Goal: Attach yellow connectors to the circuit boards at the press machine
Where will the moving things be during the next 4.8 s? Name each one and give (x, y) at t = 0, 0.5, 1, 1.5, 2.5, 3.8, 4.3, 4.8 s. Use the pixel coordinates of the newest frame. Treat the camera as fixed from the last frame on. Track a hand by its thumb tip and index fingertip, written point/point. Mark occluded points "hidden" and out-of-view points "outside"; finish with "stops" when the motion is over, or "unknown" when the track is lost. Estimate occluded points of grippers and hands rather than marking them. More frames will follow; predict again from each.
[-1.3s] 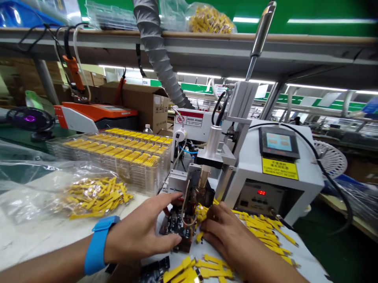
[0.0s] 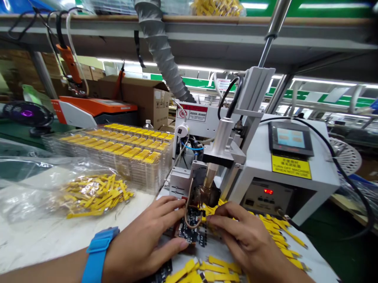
black circuit board panel: (193, 231) (193, 231) (196, 233) (195, 233) (194, 232) (193, 230) (192, 227) (195, 219)
yellow flex connector: (204, 219) (204, 219) (204, 220) (204, 220) (204, 219) (216, 226) (216, 226) hidden
left hand: (186, 244)/(192, 212) (185, 244)/(191, 213) (188, 239)/(198, 218) (186, 243)/(196, 216) (184, 241)/(194, 215) (184, 236)/(192, 210) (164, 231)/(176, 237) (185, 229)/(194, 209)
right hand: (222, 226)/(206, 223) (222, 226)/(206, 222) (223, 226)/(205, 221) (221, 225)/(204, 222) (222, 225)/(207, 223) (247, 211)/(231, 208) (251, 220)/(252, 232) (222, 221)/(211, 221)

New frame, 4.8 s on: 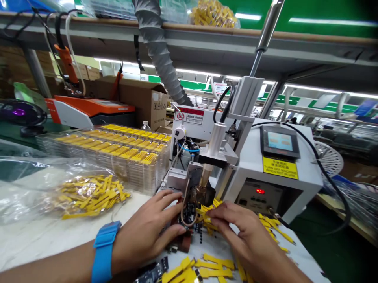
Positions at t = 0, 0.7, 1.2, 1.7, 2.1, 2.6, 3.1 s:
yellow flex connector: (209, 222) (200, 219) stops
left hand: (182, 228)/(190, 208) (183, 228)/(195, 215) (185, 229)/(195, 219) (185, 227)/(198, 223) (182, 228)/(191, 207) (183, 229)/(191, 210) (182, 230)/(190, 212)
right hand: (216, 219)/(206, 220) (213, 225)/(199, 222) (215, 225)/(198, 220) (217, 226)/(199, 218) (217, 226)/(200, 218) (216, 225)/(200, 219) (215, 224)/(200, 221)

